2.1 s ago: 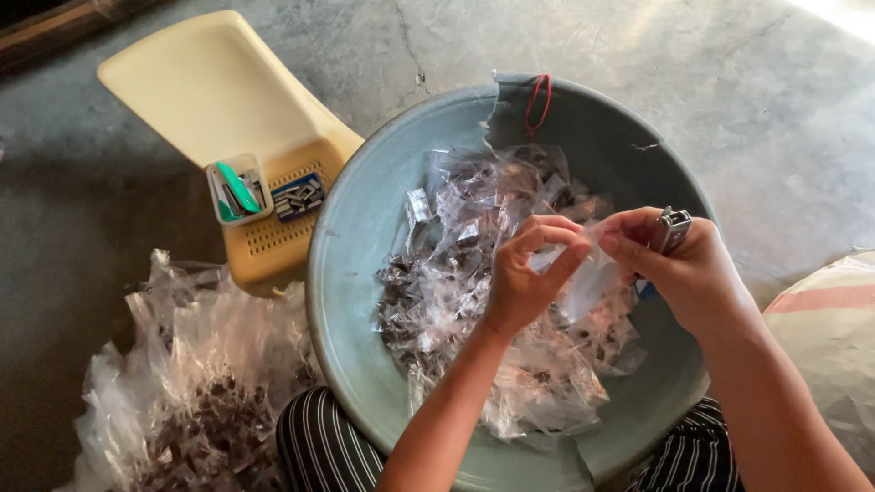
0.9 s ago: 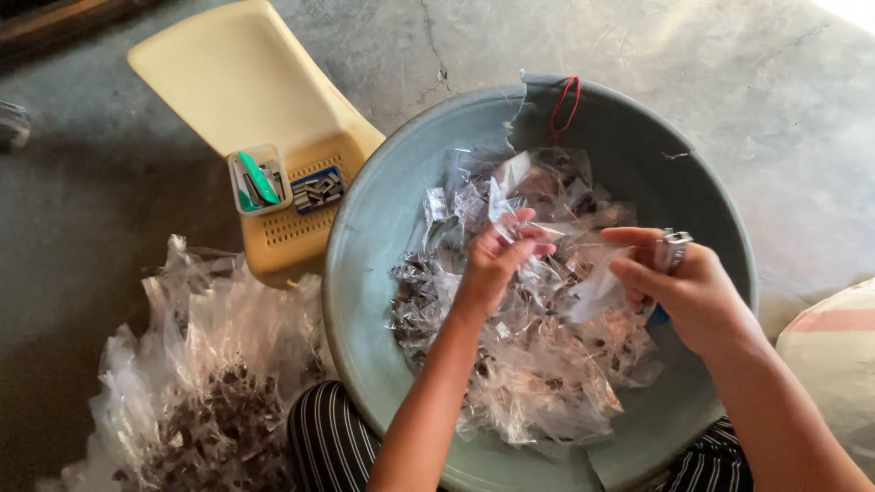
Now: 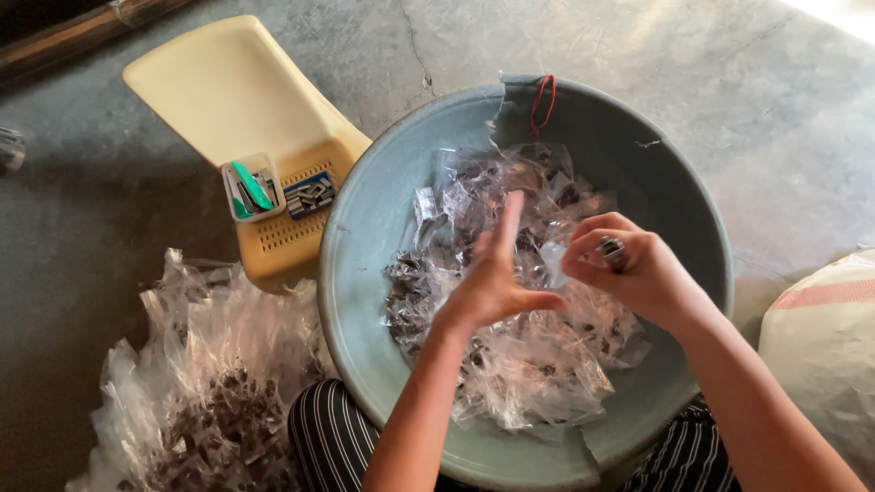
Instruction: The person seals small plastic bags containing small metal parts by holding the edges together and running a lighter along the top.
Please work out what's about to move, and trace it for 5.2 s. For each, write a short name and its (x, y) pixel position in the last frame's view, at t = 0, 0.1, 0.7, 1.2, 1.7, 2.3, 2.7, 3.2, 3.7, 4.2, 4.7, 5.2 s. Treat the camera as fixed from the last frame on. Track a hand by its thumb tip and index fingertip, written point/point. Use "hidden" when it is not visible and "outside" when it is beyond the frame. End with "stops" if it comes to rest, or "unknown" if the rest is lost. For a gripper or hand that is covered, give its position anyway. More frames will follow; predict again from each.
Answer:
metal stapler with blue end: (611, 253) (606, 257) (610, 241) (624, 211) (656, 214) (699, 219) (756, 201) (726, 206) (690, 216) (626, 196) (639, 205) (612, 224)
bundle of small clear plastic bags: (555, 264) (559, 273) (560, 248) (525, 297) (159, 386) (167, 365) hidden hidden hidden hidden hidden hidden
bundle of small clear plastic bags: hidden hidden hidden hidden hidden (589, 207) (651, 188) (636, 225) (605, 230) (561, 218) (560, 246) (543, 263)
left hand: (571, 309)/(517, 193) (606, 302)/(583, 212) (554, 258)/(559, 286) (510, 347)/(510, 351) (183, 412)/(148, 422) (500, 385)/(550, 360) (519, 306)/(510, 293) (479, 232)/(455, 215) (457, 207)/(459, 209) (516, 235)/(529, 204) (515, 267)/(535, 229) (494, 230)/(531, 207)
right hand: (565, 275)/(566, 258) (563, 270)/(563, 259) (593, 199)/(573, 201) (609, 170)/(602, 215) (610, 303)/(625, 309) (643, 216)/(633, 198) (684, 188)/(689, 188) (663, 191)/(664, 188) (631, 210)/(628, 209) (574, 189)/(575, 171) (583, 212)/(580, 208) (551, 244)/(536, 211)

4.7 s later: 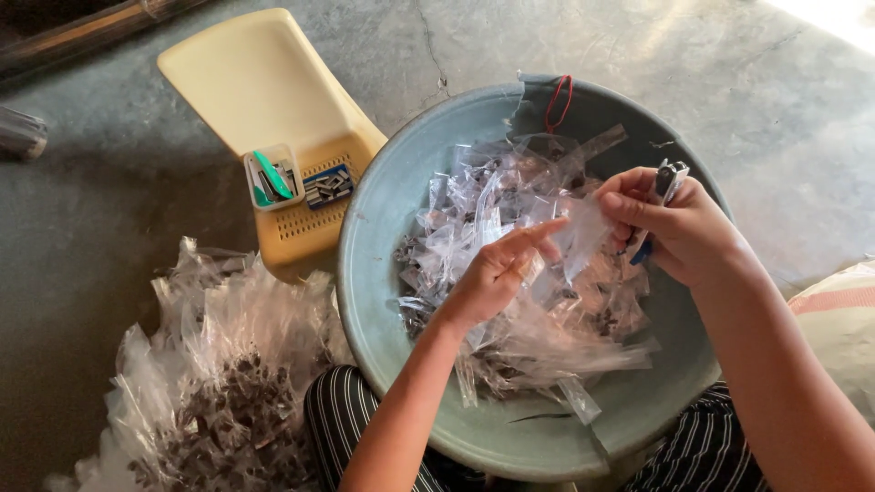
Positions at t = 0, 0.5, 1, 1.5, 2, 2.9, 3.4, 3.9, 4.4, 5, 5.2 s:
metal stapler with blue end: (660, 200) (635, 215) (662, 208) (745, 201) (680, 212) (581, 251) (640, 209) (606, 212) (567, 228) (598, 180) (601, 219)
bundle of small clear plastic bags: (581, 238) (563, 252) (592, 258) (623, 184) (606, 244) (546, 279) (561, 242) (527, 264) (511, 224) (427, 283) (103, 318)
left hand: (536, 258)/(559, 219) (523, 216)/(554, 200) (599, 318)/(598, 312) (492, 224)/(472, 221) (536, 194)/(535, 183) (534, 215)/(520, 183) (544, 225)/(531, 213) (552, 284)/(556, 247) (514, 240)/(526, 267) (400, 330)/(412, 329) (153, 373)/(157, 378)
right hand: (605, 205)/(602, 202) (575, 233)/(560, 202) (604, 222)/(603, 216) (668, 195)/(673, 197) (621, 212)/(623, 211) (546, 281)/(543, 268) (577, 231)/(568, 181) (549, 237)/(547, 231) (543, 189)/(534, 185) (584, 130)/(578, 178) (573, 228)/(578, 229)

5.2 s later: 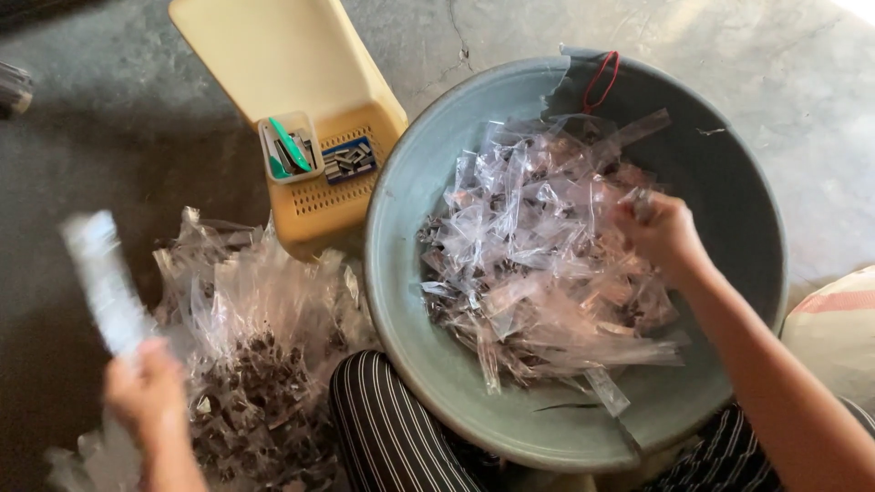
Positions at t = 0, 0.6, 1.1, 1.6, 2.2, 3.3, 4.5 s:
metal stapler with blue end: (641, 206) (584, 259) (750, 214) (780, 214) (761, 206) (681, 224) (700, 209)
bundle of small clear plastic bags: (109, 290) (169, 357) hidden hidden hidden hidden hidden
bundle of small clear plastic bags: hidden hidden (647, 208) (663, 203) (660, 249) (614, 247) (610, 268)
left hand: (163, 349)/(166, 354) (267, 259)/(250, 236) (505, 179)/(489, 183) (566, 204)/(578, 192) (653, 309)/(666, 308) (572, 194)/(568, 170) (597, 278)/(605, 233)
right hand: (610, 215)/(614, 216) (572, 266)/(584, 268) (688, 211)/(678, 211) (704, 203)/(705, 202) (692, 205)/(696, 198) (634, 219)/(630, 188) (643, 222)/(614, 197)

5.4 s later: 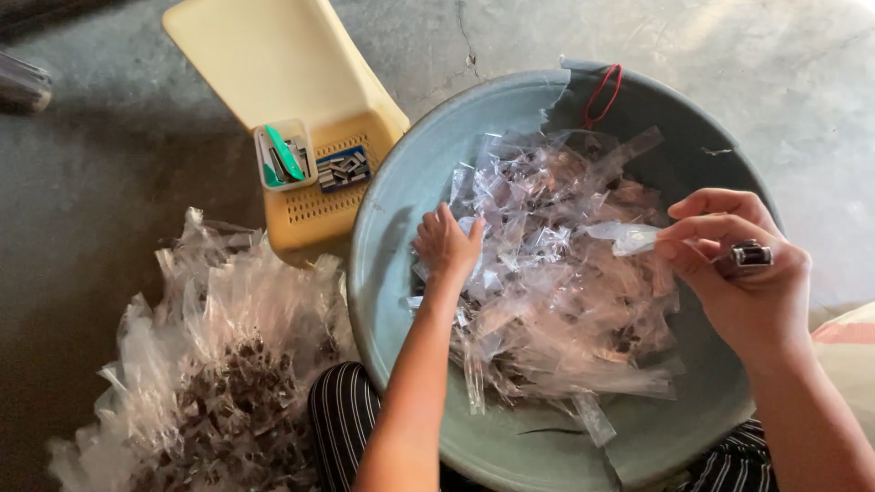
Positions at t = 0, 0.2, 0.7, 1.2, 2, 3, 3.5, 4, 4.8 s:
metal stapler with blue end: (744, 257) (742, 258) (617, 250) (601, 256) (662, 234) (639, 221) (584, 265) (776, 231) (795, 234)
bundle of small clear plastic bags: (622, 236) (621, 254) (567, 284) (539, 283) (564, 252) (197, 258) (148, 356) hidden hidden
left hand: (481, 222)/(448, 218) (485, 229)/(474, 239) (562, 281)/(566, 267) (539, 231)/(545, 219) (558, 283)/(572, 312) (225, 331)/(229, 331) (185, 372)/(156, 358) (555, 376)/(587, 338) (519, 268)/(470, 223)
right hand: (668, 243)/(670, 241) (666, 248)/(669, 249) (571, 280)/(567, 244) (552, 286)/(552, 234) (595, 227)/(595, 197) (601, 215)/(604, 226) (585, 265)/(581, 265) (713, 218)/(704, 210) (725, 213)/(731, 218)

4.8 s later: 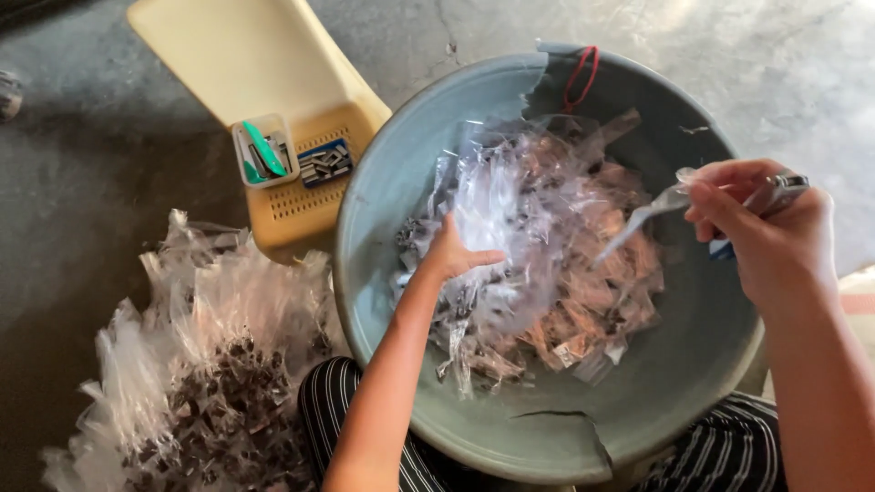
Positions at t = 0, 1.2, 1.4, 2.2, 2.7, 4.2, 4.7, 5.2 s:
metal stapler with blue end: (763, 205) (656, 197) (643, 216) (631, 221) (786, 205) (588, 239) (628, 182) (610, 189)
bundle of small clear plastic bags: (645, 219) (538, 292) (511, 316) (538, 316) (624, 261) (504, 295) (475, 326) (136, 394)
left hand: (502, 253)/(453, 212) (519, 218)/(528, 211) (508, 210)/(518, 203) (542, 263)/(574, 272) (537, 307)/(540, 295) (521, 251)/(533, 286) (450, 339)/(466, 342) (154, 441)/(127, 456)
right hand: (696, 188)/(703, 193) (599, 179)/(605, 177) (575, 224)/(573, 203) (570, 246)/(559, 221) (682, 210)/(697, 199) (570, 180)/(537, 189) (616, 125)/(604, 182) (581, 194)/(587, 195)

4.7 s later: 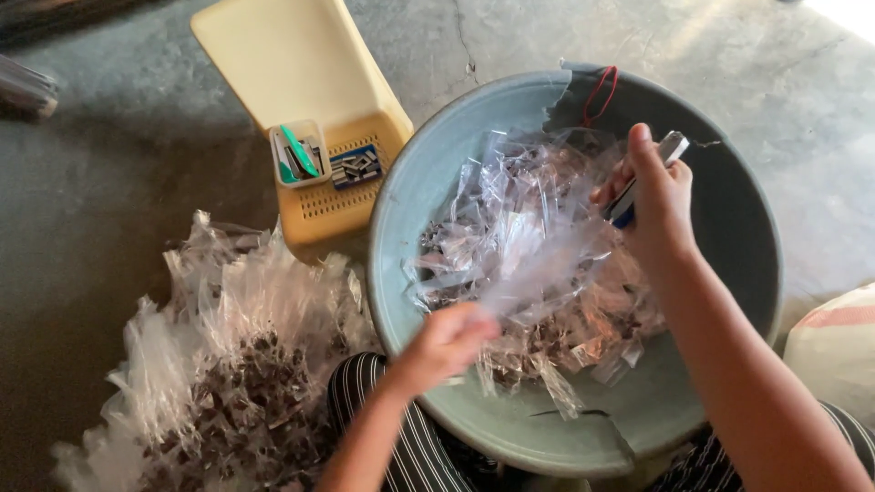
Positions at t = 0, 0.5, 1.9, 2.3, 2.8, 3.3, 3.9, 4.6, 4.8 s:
metal stapler with blue end: (648, 178) (623, 194) (637, 212) (640, 195) (638, 198) (629, 206) (628, 222) (629, 222) (618, 222)
bundle of small clear plastic bags: (533, 277) (159, 380) (120, 422) hidden hidden hidden hidden hidden hidden
bundle of small clear plastic bags: hidden hidden (551, 217) (559, 216) (561, 220) (553, 234) (547, 252) (542, 254) (535, 254)
left hand: (481, 321)/(495, 325) (170, 431)/(142, 446) (546, 214)/(543, 204) (543, 215)/(558, 198) (550, 225)/(557, 202) (543, 232)/(547, 220) (453, 202)/(496, 209) (521, 225)/(510, 220) (532, 237)/(527, 232)
right hand: (638, 125)/(625, 178) (595, 199)/(600, 200) (577, 210)/(570, 180) (569, 184)/(581, 178) (575, 194)/(582, 195) (575, 215)/(566, 193) (570, 232)/(572, 226) (567, 236)/(562, 224) (561, 238)/(544, 202)

